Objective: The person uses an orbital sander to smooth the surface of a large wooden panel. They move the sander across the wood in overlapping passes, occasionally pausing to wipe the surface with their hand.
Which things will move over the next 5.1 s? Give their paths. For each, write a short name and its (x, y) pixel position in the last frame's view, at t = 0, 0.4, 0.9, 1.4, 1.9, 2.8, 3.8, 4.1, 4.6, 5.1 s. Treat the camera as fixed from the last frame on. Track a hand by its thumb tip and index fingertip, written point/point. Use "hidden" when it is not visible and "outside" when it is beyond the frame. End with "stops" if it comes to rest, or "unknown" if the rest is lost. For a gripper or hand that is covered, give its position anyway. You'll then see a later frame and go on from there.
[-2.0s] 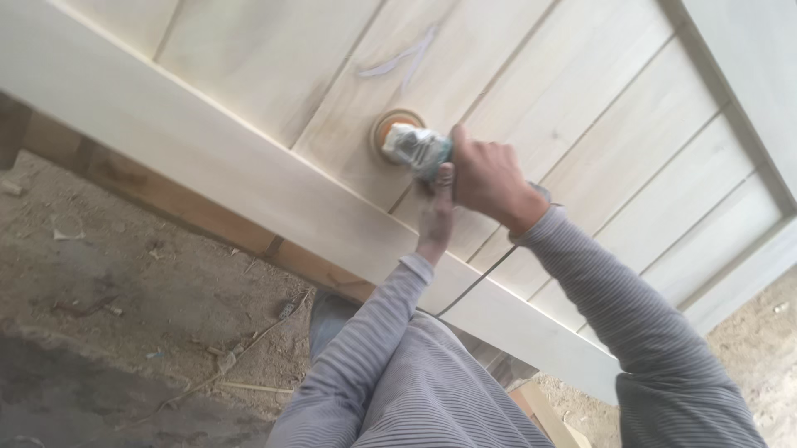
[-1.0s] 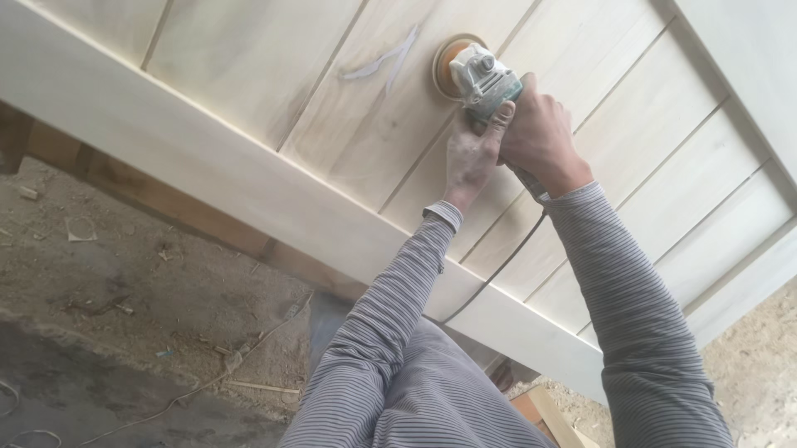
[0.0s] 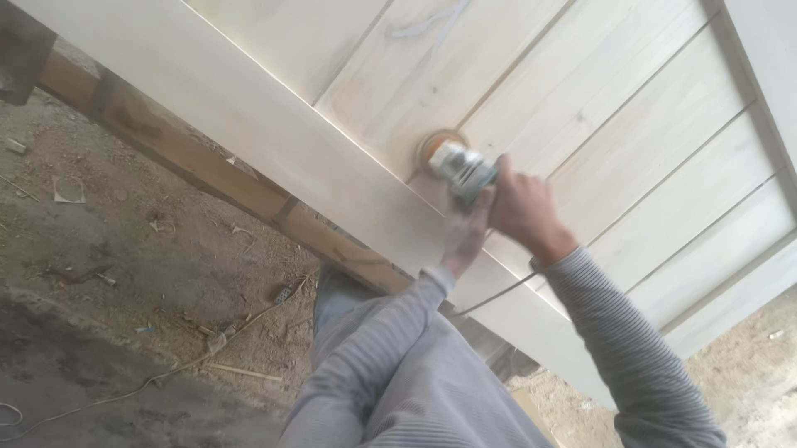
teal corded sander with orange disc: (473, 177) (474, 163) (582, 72) (478, 162) (609, 64) (466, 176) (691, 21) (496, 151) outside (555, 95)
left hand: (489, 190)/(468, 166) (487, 173)/(469, 150) (603, 81)/(586, 70) (490, 177)/(482, 158) (626, 86)/(593, 64) (472, 194)/(465, 175) (714, 29)/(644, 31) (501, 168)/(506, 155) (657, 15)/outside (568, 116)/(557, 119)
right hand: (490, 185)/(507, 165) (485, 177)/(506, 153) (571, 117)/(609, 77) (489, 176)/(508, 149) (597, 112)/(635, 60) (483, 182)/(496, 167) (669, 40)/(692, 22) (505, 168)/(523, 145) (625, 51)/outside (562, 113)/(587, 96)

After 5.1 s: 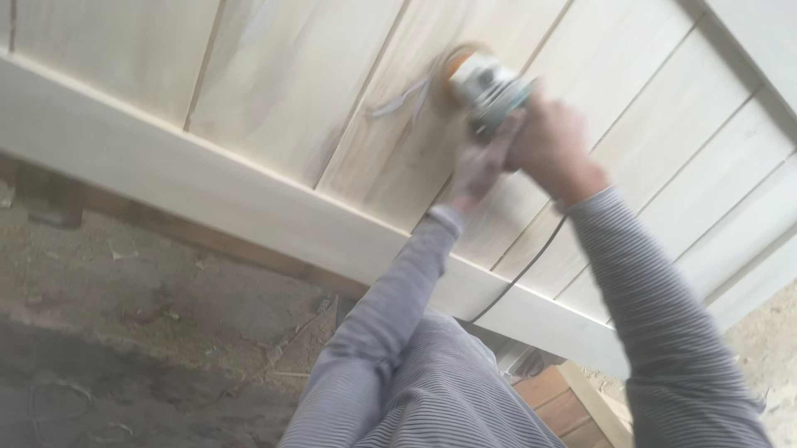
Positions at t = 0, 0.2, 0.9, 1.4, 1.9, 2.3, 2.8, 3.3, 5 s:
teal corded sander with orange disc: (501, 100) (413, 175) (562, 34) (413, 199) (586, 21) (499, 62) (461, 116) (514, 92) (515, 4)
left hand: (516, 119)/(513, 119) (417, 194)/(414, 175) (593, 32)/(565, 37) (417, 212)/(414, 190) (605, 40)/(573, 37) (506, 82)/(495, 78) (466, 154)/(458, 131) (534, 105)/(530, 85) outside
right hand: (509, 118)/(532, 94) (429, 189)/(443, 171) (558, 62)/(578, 31) (428, 207)/(441, 188) (576, 60)/(594, 27) (503, 90)/(534, 40) (479, 134)/(490, 101) (507, 107)/(525, 83) unknown

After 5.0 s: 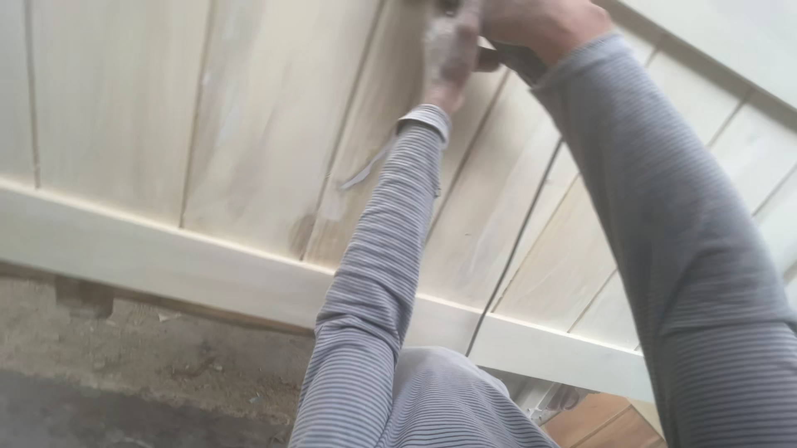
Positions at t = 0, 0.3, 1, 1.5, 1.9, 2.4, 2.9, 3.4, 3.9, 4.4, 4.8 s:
teal corded sander with orange disc: (508, 47) (549, 58) (466, 225) (518, 156) (500, 189) (620, 111) (514, 325) outside outside (514, 419) (526, 345)
left hand: outside/(475, 10) outside/(502, 16) (480, 248)/(476, 225) (527, 176)/(522, 169) (514, 209)/(501, 187) (615, 66)/(598, 110) (506, 335)/(498, 313) (322, 370)/(323, 343) (248, 368)/(242, 345) outside/(427, 399) (507, 415)/(488, 349)

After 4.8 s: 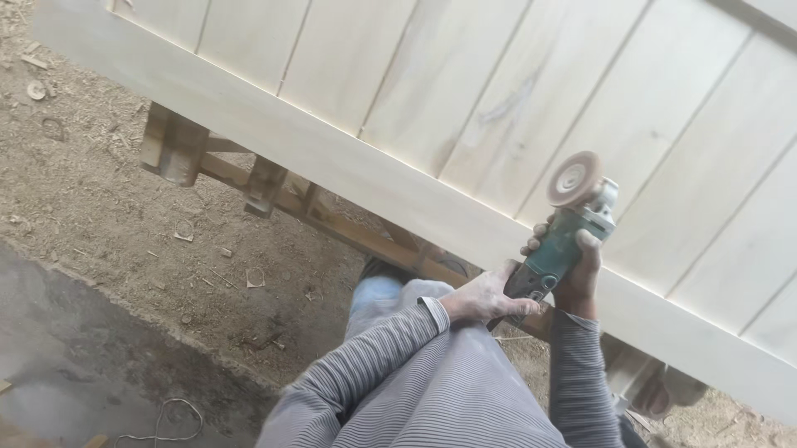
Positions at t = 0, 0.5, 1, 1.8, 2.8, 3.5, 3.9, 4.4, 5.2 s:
teal corded sander with orange disc: (558, 243) (445, 153) outside outside (506, 51) (521, 33) (498, 111) (583, 52) (441, 130)
left hand: (536, 308)/(525, 266) (448, 160)/(441, 164) outside/(525, 14) outside (518, 44)/(504, 47) (526, 44)/(512, 48) (507, 121)/(497, 117) (569, 14)/(555, 28) (445, 135)/(444, 131)
right hand: (578, 227)/(552, 210) (442, 164)/(463, 151) outside outside (506, 66)/(533, 37) (512, 61)/(544, 30) (505, 123)/(523, 100) (542, 26)/(558, 25) (446, 137)/(462, 122)

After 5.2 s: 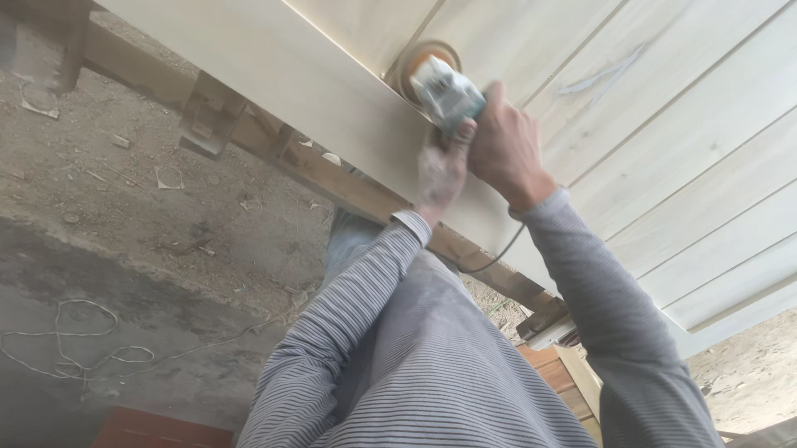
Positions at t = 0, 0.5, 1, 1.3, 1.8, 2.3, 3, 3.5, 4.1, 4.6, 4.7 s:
teal corded sander with orange disc: (458, 109) (525, 173) (461, 117) (570, 48) (505, 154) (601, 30) outside (630, 5) outside (710, 3) outside
left hand: (469, 127)/(456, 104) (537, 188)/(512, 169) (473, 133)/(451, 102) (588, 54)/(560, 49) (518, 167)/(491, 140) (603, 45)/(603, 43) (657, 12)/outside (624, 36)/(610, 38) outside (719, 12)/outside (692, 30)/(681, 22)
right hand: (462, 120)/(487, 108) (509, 182)/(545, 168) (475, 124)/(495, 102) (552, 67)/(578, 49) (512, 163)/(530, 146) (581, 48)/(592, 36) (614, 36)/outside (615, 30)/outside (621, 20)/outside (702, 3)/outside (663, 33)/outside

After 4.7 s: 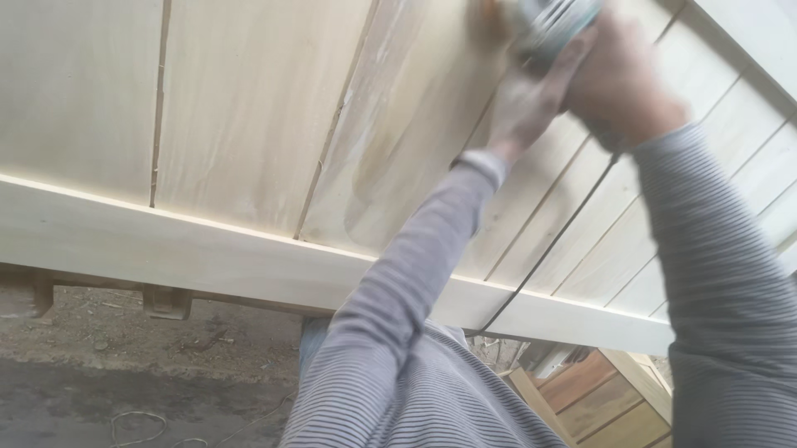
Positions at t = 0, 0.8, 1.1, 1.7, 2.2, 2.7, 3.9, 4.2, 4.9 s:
teal corded sander with orange disc: (563, 27) (552, 49) (385, 207) (514, 38) (422, 189) (522, 24) (493, 12) (577, 59) (472, 146)
left hand: (569, 60)/(562, 47) outside (388, 224)/(381, 198) (536, 39)/(502, 30) (430, 204)/(421, 181) outside (515, 14)/(500, 16) (566, 17)/(547, 13) (492, 163)/(495, 149)
right hand: (542, 70)/(576, 11) (503, 38)/outside (400, 213)/(406, 192) (513, 76)/(525, 47) (432, 202)/(443, 180) (487, 54)/(502, 17) (509, 50)/(528, 13) unknown

